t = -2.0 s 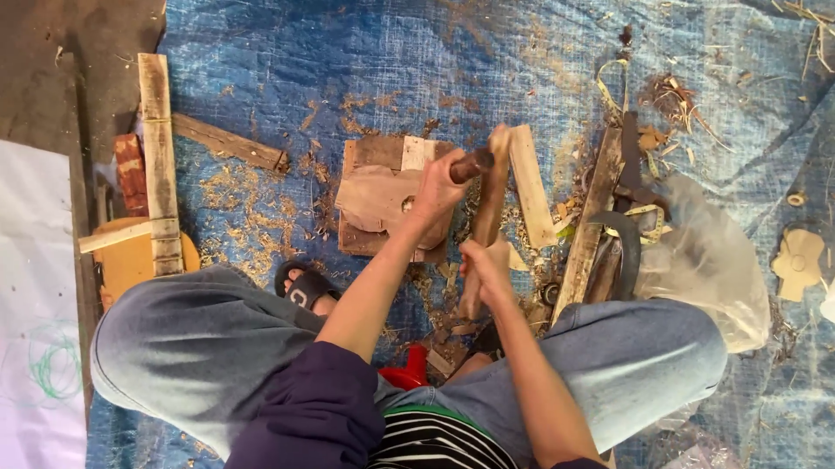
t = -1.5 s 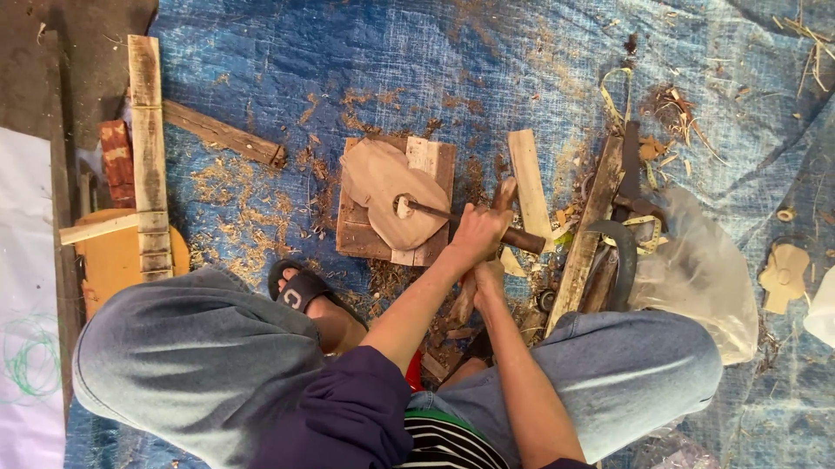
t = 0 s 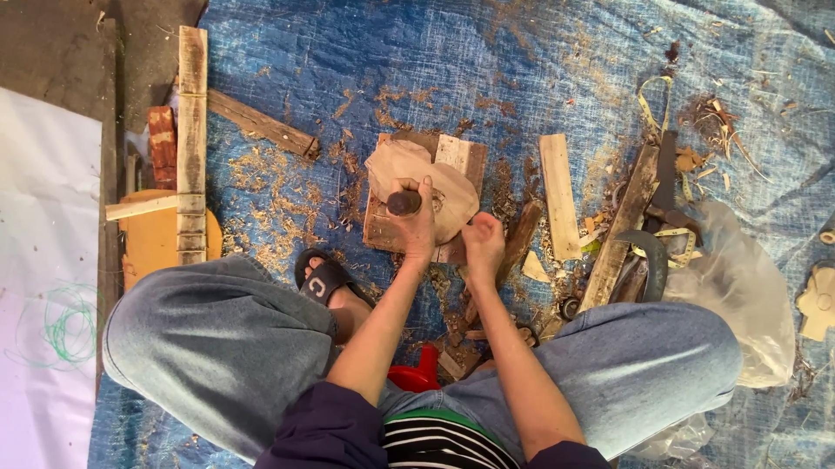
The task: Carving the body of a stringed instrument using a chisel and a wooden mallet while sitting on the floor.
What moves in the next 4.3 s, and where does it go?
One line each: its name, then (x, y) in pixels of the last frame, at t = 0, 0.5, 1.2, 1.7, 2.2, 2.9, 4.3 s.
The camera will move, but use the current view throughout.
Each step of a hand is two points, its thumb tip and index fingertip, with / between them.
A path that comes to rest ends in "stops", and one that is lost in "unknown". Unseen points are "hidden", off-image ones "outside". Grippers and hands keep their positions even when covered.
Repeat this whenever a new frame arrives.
chisel with dark wooden handle: (406, 203) (386, 189) (309, 188) (352, 200) (374, 208) (377, 190) (467, 186)
wooden instrument body with round hole: (420, 190) (412, 198) (404, 203) (423, 192) (450, 202) stops
square wooden support block with pale stripe: (424, 198) (424, 198) (424, 198) (422, 200) (446, 210) stops
left hand: (427, 176)/(423, 191) (409, 172)/(403, 184) (322, 169)/(316, 176) (373, 194)/(367, 199) (396, 207)/(392, 208) (400, 192)/(393, 188) (498, 181)/(481, 190)
right hand: (460, 222)/(477, 217) (436, 243)/(469, 210) (468, 228)/(474, 215) (472, 223)/(472, 222) (510, 219)/(519, 211) (487, 238)/(503, 227) (476, 239)/(494, 234)

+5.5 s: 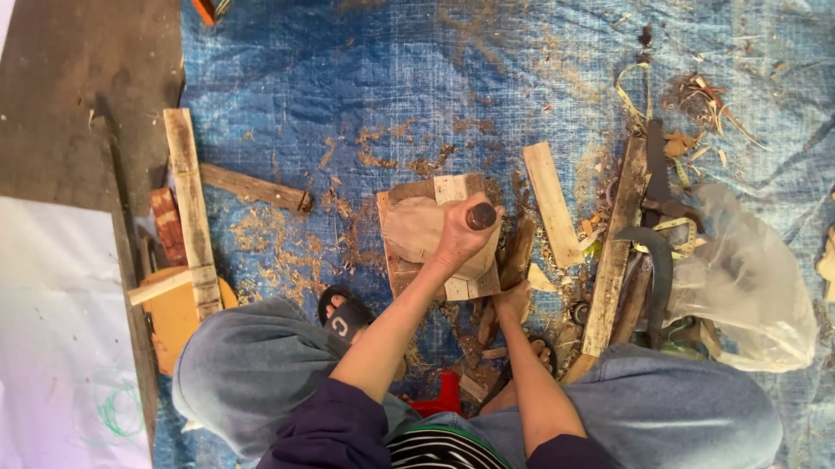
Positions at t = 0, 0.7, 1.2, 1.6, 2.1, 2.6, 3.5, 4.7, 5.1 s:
chisel with dark wooden handle: (476, 219) (481, 224) (472, 226) (467, 221) (459, 197) (501, 212) (336, 225) (416, 266) (392, 258)
wooden club mallet: (510, 267) hidden outside outside (496, 357) (491, 333) (506, 301) (504, 285) (511, 287)
wooden instrument body with round hole: (437, 236) (437, 236) (437, 236) (437, 236) (437, 236) (419, 232) (406, 230) (452, 225) (455, 226)
left hand: (504, 211)/(488, 220) (499, 229)/(492, 226) (493, 229)/(484, 227) (487, 222)/(479, 220) (493, 196)/(478, 196) (528, 216)/(524, 208) (311, 185)/(311, 199) (430, 259)/(424, 258) (408, 253)/(405, 254)
right hand: (496, 284)/(520, 285) (530, 276)/(566, 243) (568, 257)/(638, 224) (549, 251)/(577, 220) (494, 280)/(505, 258) (488, 285)/(503, 269) (509, 276)/(531, 264) (507, 263)/(517, 254) (521, 272)/(533, 261)

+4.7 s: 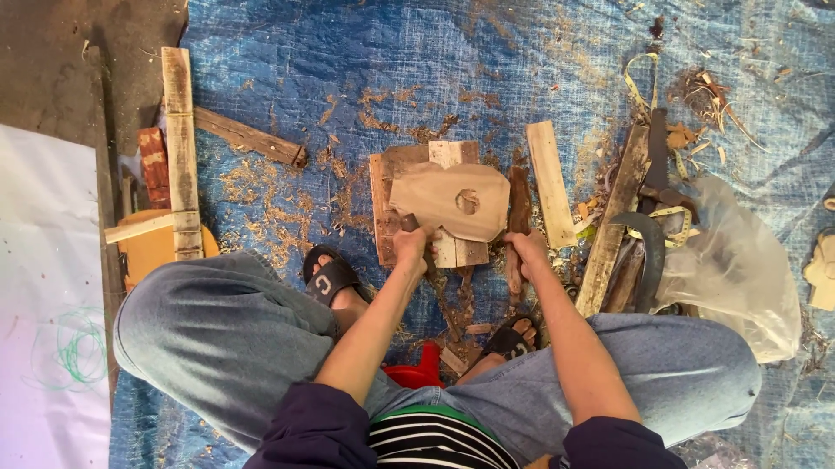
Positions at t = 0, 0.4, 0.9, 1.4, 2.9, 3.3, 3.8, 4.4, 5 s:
chisel with dark wooden handle: (415, 234) (392, 224) (385, 219) (398, 211) (395, 214) (395, 216) (386, 215) (381, 215) (378, 214)
wooden club mallet: (518, 228) (521, 232) (508, 206) stops
left hand: (429, 228)/(423, 228) (408, 220)/(405, 221) (402, 219)/(398, 224) (413, 209)/(403, 207) (412, 211)/(403, 210) (411, 213)/(402, 210) (401, 214)/(395, 216) (399, 218)/(390, 217) (393, 212)/(383, 212)
right hand: (503, 238)/(512, 232) (515, 249)/(526, 239) (472, 209)/(495, 181) (464, 206)/(487, 179) (470, 200)/(482, 197) (481, 200)/(476, 192) (488, 201)/(480, 195) (470, 200)/(500, 183) (478, 202)/(491, 197)

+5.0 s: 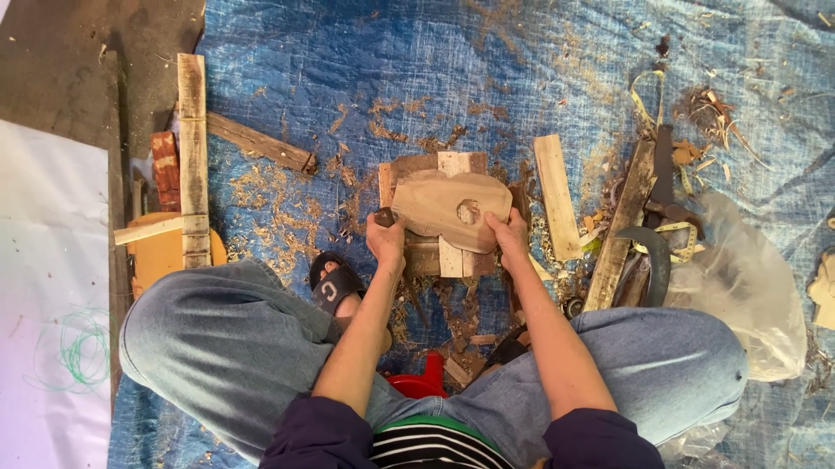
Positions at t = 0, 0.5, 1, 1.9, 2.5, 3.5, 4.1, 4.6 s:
chisel with dark wooden handle: (385, 219) (413, 193) (444, 192) (435, 185) (434, 184) (458, 176) (448, 172) (460, 181)
left hand: (400, 217)/(389, 216) (416, 166)/(405, 166) (466, 187)/(458, 174) (466, 172)/(456, 173) (463, 169)/(451, 169) (489, 175)/(477, 168) (478, 166)/(461, 174) (481, 169)/(469, 177)
right hand: (484, 209)/(497, 204) (502, 207)/(503, 209) (489, 217)/(498, 208) (482, 224)/(488, 227) stops

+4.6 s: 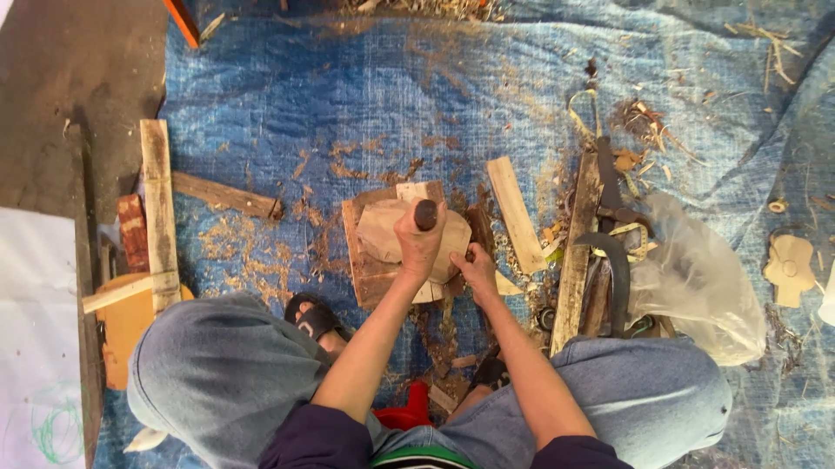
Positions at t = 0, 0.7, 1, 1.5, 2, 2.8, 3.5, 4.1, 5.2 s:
chisel with dark wooden handle: (425, 218) (422, 213) (415, 214) (408, 213) (410, 219) (415, 220) (418, 221) (414, 220) (411, 219)
left hand: (443, 204)/(433, 213) (450, 202)/(444, 200) (443, 204)/(437, 202) (431, 201)/(426, 199) (434, 203)/(428, 202) (444, 207)/(439, 205) stops

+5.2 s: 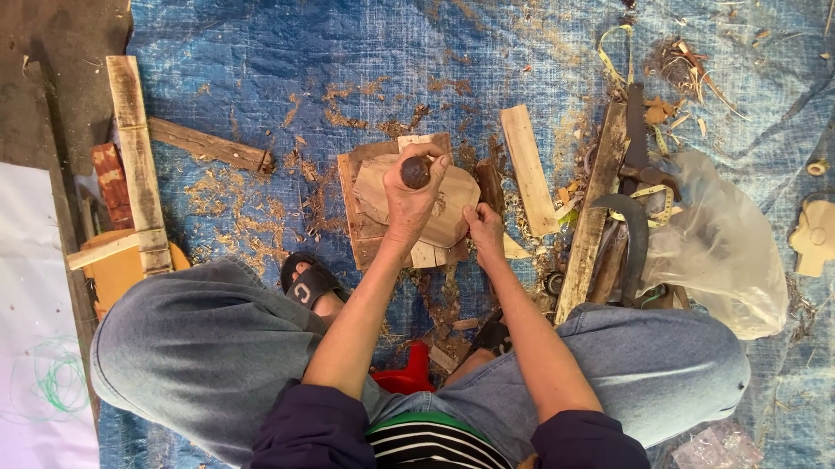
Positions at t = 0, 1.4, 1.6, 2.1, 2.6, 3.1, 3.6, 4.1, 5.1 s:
chisel with dark wooden handle: (416, 175) (442, 147) (441, 145) (453, 158) (451, 156) (448, 153) (414, 147) (372, 172) (400, 167)
wooden club mallet: (491, 198) (535, 201) (542, 140) (498, 167) (547, 119) (595, 106) (525, 158) (498, 198) (474, 183)
left hand: (451, 155)/(446, 152) (462, 138)/(460, 134) (463, 141)/(459, 136) (464, 164)/(466, 156) (467, 156)/(470, 147) (464, 156)/(465, 146) (436, 139)/(438, 133) (365, 147)/(358, 144) (425, 148)/(402, 151)
right hand: (468, 205)/(468, 218) (513, 208)/(527, 208) (529, 186)/(546, 163) (504, 226)/(519, 192) (520, 201)/(531, 167) (542, 181)/(552, 155) (485, 208)/(492, 198) (473, 222)/(489, 210) (457, 216)/(475, 208)

